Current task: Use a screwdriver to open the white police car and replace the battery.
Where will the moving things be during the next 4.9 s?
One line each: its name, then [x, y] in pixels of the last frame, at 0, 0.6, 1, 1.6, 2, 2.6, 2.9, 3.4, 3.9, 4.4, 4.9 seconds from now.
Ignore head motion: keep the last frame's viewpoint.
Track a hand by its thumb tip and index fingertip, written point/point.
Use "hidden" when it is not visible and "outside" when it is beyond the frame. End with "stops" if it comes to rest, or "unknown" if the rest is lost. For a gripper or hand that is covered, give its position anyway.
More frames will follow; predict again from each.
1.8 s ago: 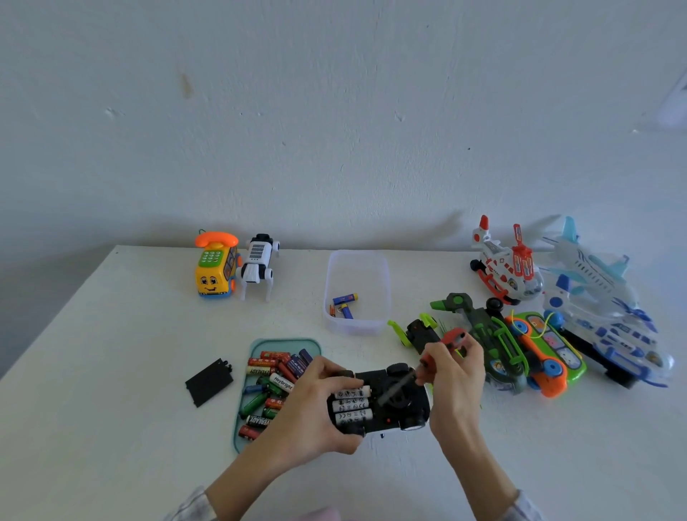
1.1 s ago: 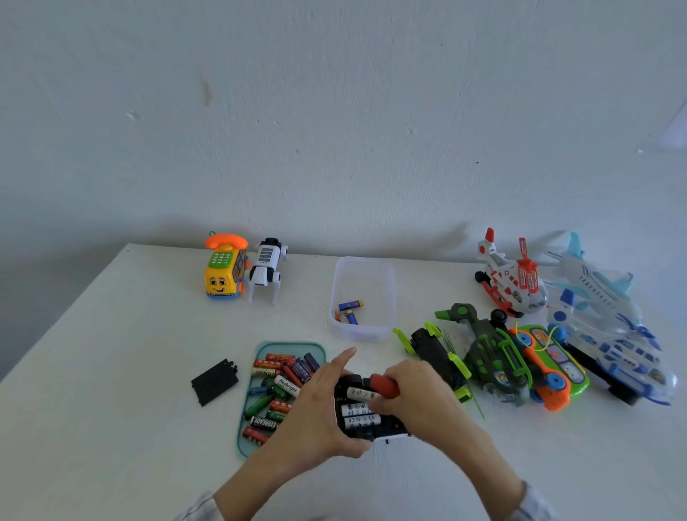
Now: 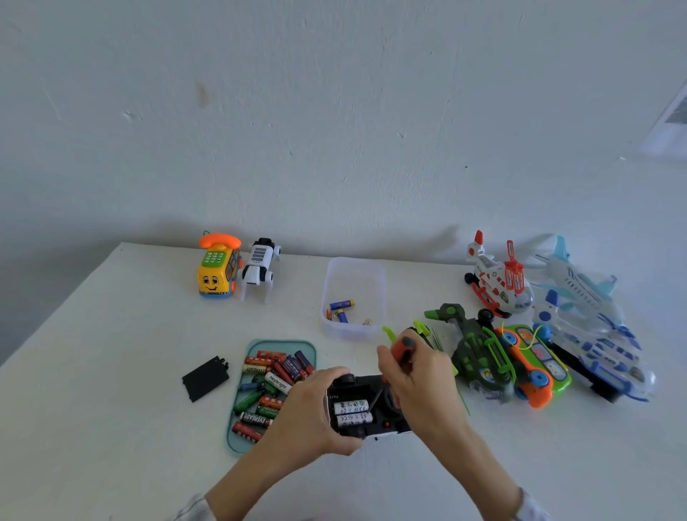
white toy police car: [371, 406] [372, 402] [369, 397] [360, 392] [365, 397] [361, 398] [364, 395] [364, 390] [359, 392] [373, 410] [376, 410]
red-handled screwdriver: [396, 362] [416, 376] [424, 386] [383, 374] [394, 369] [390, 374] [398, 369] [401, 364] [397, 363] [378, 346] [358, 337]
white AA battery: [354, 419] [353, 416] [346, 411] [341, 404] [350, 391] hidden hidden hidden hidden hidden hidden
white AA battery: [351, 407] [350, 405] [337, 404] hidden hidden [339, 400] [344, 395] [346, 390] [344, 390] [356, 401] [358, 400]
left hand: [364, 442]/[354, 369] [366, 440]/[357, 376] [360, 434]/[362, 398] [355, 421]/[352, 399] [360, 396]/[355, 393] [353, 309]/[349, 312] [357, 347]/[359, 325] [367, 321]/[359, 294] [353, 429]/[341, 353] [361, 437]/[361, 369] [367, 438]/[353, 369]
right hand: [379, 346]/[394, 364] [417, 347]/[418, 371] [433, 369]/[433, 381] [362, 406]/[363, 398] [357, 424]/[372, 393] [350, 424]/[370, 400] [351, 420]/[374, 390] [357, 415]/[376, 385] [359, 413]/[372, 388] [353, 339]/[378, 371] [337, 331]/[367, 361]

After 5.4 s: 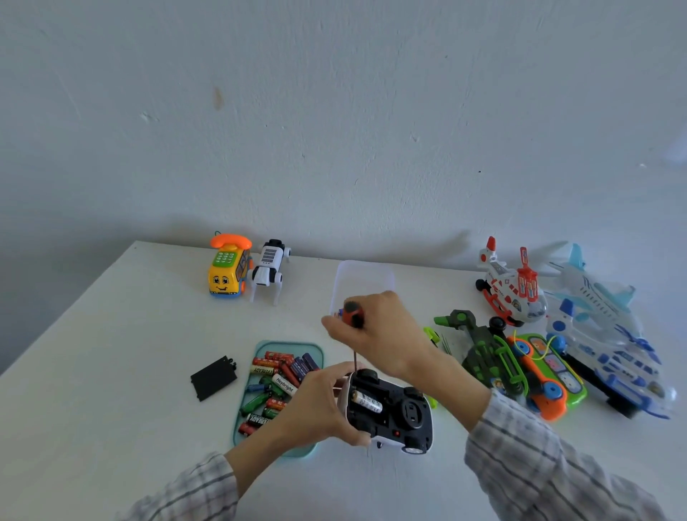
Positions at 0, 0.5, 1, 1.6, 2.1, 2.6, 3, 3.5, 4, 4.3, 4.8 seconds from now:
white toy police car: [388, 411] [361, 395] [276, 351] [175, 372] [172, 418] [180, 413] [185, 413] [172, 417] [169, 419] [171, 417] [176, 417]
red-handled screwdriver: [354, 331] [342, 352] [344, 296] [328, 375] [314, 384] stops
white AA battery: [367, 402] [338, 369] hidden hidden hidden hidden hidden hidden hidden hidden hidden
dark blue and red AA battery: [310, 363] [310, 363] [310, 363] [310, 363] [310, 363] [311, 355] [181, 379] [162, 407] stops
left hand: [372, 443]/[372, 383] [345, 419]/[351, 353] [261, 395]/[254, 329] [150, 425]/[155, 362] [142, 479]/[152, 399] [155, 468]/[158, 392] [163, 460]/[164, 388] [162, 457]/[160, 390] stops
right hand: [324, 317]/[366, 334] [342, 366]/[364, 373] [360, 314]/[368, 310] [354, 377]/[357, 368] [318, 372]/[322, 364] [317, 355]/[319, 355] [194, 378]/[181, 373] [174, 405]/[170, 405] [180, 409]/[182, 402] [182, 412]/[179, 410] [192, 399]/[174, 402]

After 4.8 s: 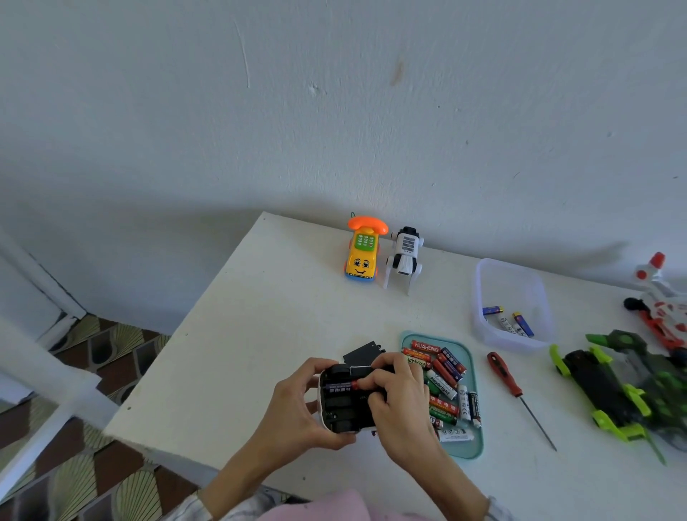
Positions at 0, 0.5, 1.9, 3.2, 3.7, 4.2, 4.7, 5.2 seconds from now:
white toy police car: [360, 399] [359, 393] [374, 395] [372, 390] [371, 396] [376, 397] [376, 394] [367, 395]
dark blue and red AA battery: [453, 360] [453, 360] [428, 352] [339, 393] [345, 395] [351, 396] stops
dark blue and red AA battery: [449, 366] [449, 366] [449, 366] [449, 366] [449, 366] [452, 367] [458, 341] [375, 386]
right hand: [371, 384]/[354, 384] [374, 393]/[352, 370] [426, 343]/[436, 330] [346, 422]/[324, 400] [439, 350]/[432, 338] [457, 372]/[458, 374] [451, 357]/[449, 353] [364, 402]/[362, 387]

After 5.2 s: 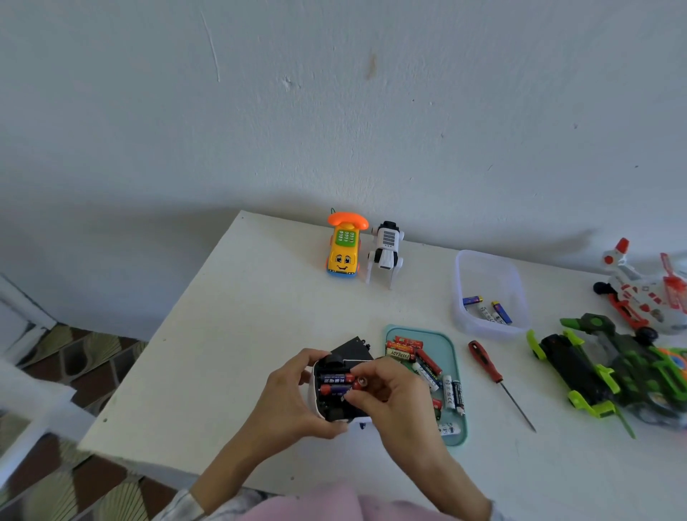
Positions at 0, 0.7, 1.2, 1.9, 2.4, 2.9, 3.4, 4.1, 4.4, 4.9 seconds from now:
white toy police car: [352, 391] [354, 389] [359, 388] [355, 393] [362, 405] [361, 399] [362, 399] [348, 394] [351, 394] [359, 395]
dark blue and red AA battery: [337, 378] [335, 380] [335, 380] [330, 384] [330, 380] [330, 377] [329, 377] [324, 380] [321, 381] [332, 381]
dark blue and red AA battery: [360, 381] [335, 402] hidden hidden [338, 403] [339, 401] [340, 401] [334, 402] stops
right hand: [349, 398]/[346, 383] [351, 392]/[354, 420] [332, 399]/[320, 386] [337, 410]/[319, 406] [342, 379]/[317, 386] [340, 379]/[346, 370] [336, 377]/[338, 374] [343, 408]/[315, 395] [349, 373]/[329, 378] [364, 357]/[349, 349]

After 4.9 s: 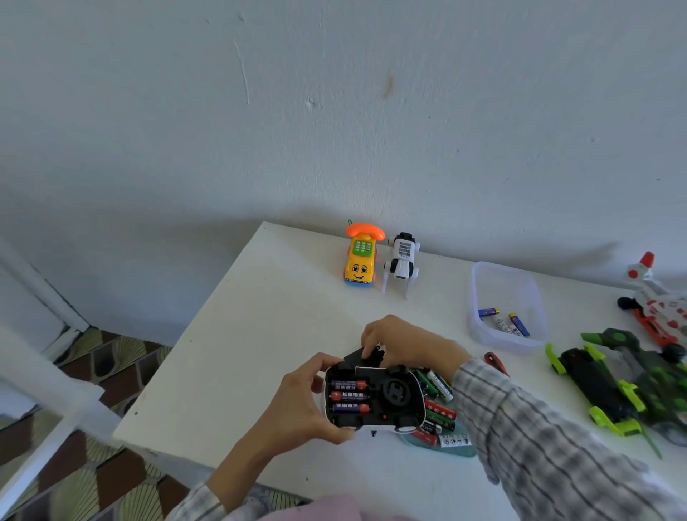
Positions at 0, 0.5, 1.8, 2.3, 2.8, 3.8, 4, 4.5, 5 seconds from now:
white toy police car: [374, 399] [370, 401] [361, 394] [366, 392] [369, 387] [363, 293] [342, 295] [304, 246] [320, 249]
black battery cover: [364, 358] [351, 366] [343, 392] [345, 391] [345, 386] hidden hidden hidden hidden
left hand: [352, 433]/[347, 371] [354, 435]/[344, 371] [355, 436]/[348, 370] [357, 432]/[347, 366] [362, 426]/[347, 362] [347, 311]/[344, 284] [345, 300]/[344, 283] [307, 240]/[305, 246] [322, 235]/[311, 254]
right hand: [379, 364]/[365, 356] [363, 381]/[351, 359] [353, 400]/[342, 386] [357, 444]/[358, 394] [363, 413]/[359, 388] [334, 324]/[364, 290] [336, 264]/[350, 256] [310, 323]/[320, 295] [310, 324]/[318, 297]

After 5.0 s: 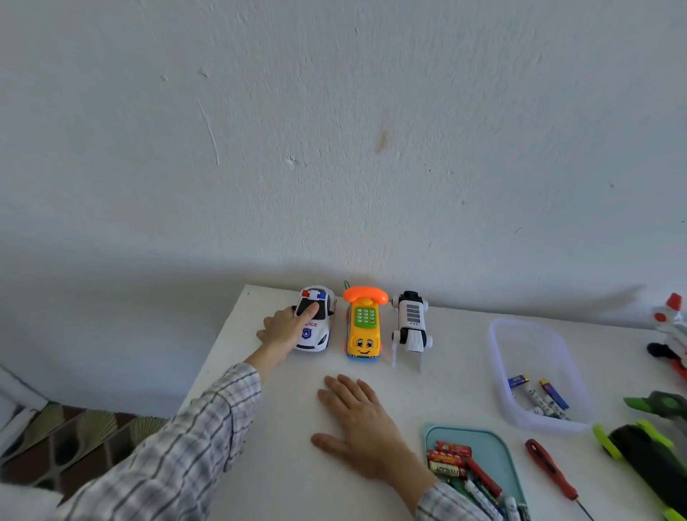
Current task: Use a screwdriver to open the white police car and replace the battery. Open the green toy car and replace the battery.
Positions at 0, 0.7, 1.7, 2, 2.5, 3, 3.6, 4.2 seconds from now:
white toy police car: [313, 318] [314, 322] [361, 337] stops
lime green and black robot dog toy: [649, 465] [649, 465] [649, 465] [650, 481] outside outside outside outside
left hand: [315, 303]/[304, 324] [308, 342]/[290, 320] outside/[587, 489] [589, 513]/[578, 485] [547, 494]/[557, 459] outside outside/[664, 517] outside/[667, 518]
right hand: [314, 434]/[318, 385] [318, 440]/[324, 396] outside/[683, 456] outside/[663, 471] outside outside outside outside/[656, 512]

